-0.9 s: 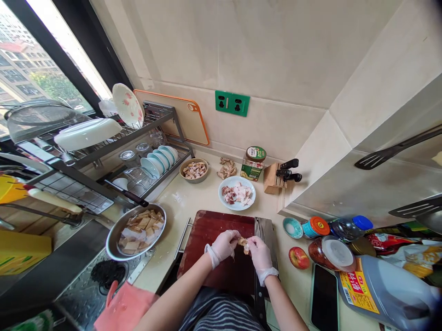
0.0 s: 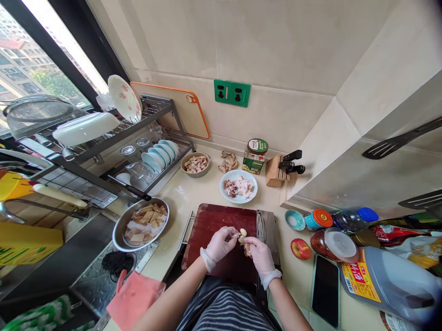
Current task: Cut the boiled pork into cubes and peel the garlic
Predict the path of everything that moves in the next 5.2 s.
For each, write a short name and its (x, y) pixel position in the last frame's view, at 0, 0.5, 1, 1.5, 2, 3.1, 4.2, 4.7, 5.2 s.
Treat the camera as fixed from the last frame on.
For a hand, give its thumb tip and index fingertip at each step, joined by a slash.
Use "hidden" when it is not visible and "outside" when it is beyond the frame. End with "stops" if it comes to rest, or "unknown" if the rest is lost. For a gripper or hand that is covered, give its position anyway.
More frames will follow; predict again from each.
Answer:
garlic clove: hidden hidden hidden hidden hidden (225, 232) (221, 244) (221, 242) (222, 239)
left hand: (239, 237)/(239, 238) (236, 238)/(232, 240) (242, 245)/(238, 243) (238, 239)/(239, 237) (244, 245)/(240, 241) (227, 238)/(227, 239) (223, 236)/(224, 237) (225, 239)/(228, 232) (227, 246)/(228, 232)
right hand: (248, 241)/(243, 243) (237, 245)/(234, 244) (241, 245)/(238, 249) (239, 245)/(239, 246) (242, 245)/(240, 249) (249, 239)/(245, 239) (226, 242)/(223, 245) (227, 238)/(229, 240) unknown

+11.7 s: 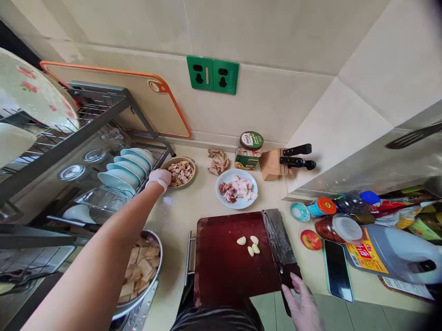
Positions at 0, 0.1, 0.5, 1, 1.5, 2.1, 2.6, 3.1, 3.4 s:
cleaver with black handle: (278, 243) (278, 241) (287, 251) (322, 293) (303, 290) (285, 245) (288, 252) stops
garlic clove: hidden hidden hidden (268, 254) (273, 260) (273, 263) (268, 272) (266, 283) (267, 291)
right hand: (286, 284)/(290, 274) (279, 279)/(284, 266) (293, 290)/(294, 269) outside/(325, 318) outside/(298, 317) (297, 282)/(291, 259) (272, 275)/(265, 270) (269, 287)/(264, 284) (272, 288)/(271, 290)

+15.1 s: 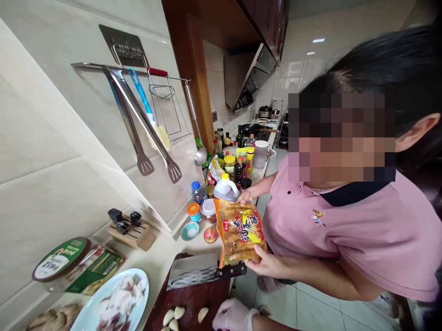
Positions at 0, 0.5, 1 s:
right hand: (216, 328)/(218, 326) (221, 322)/(224, 318) (231, 326)/(236, 324)

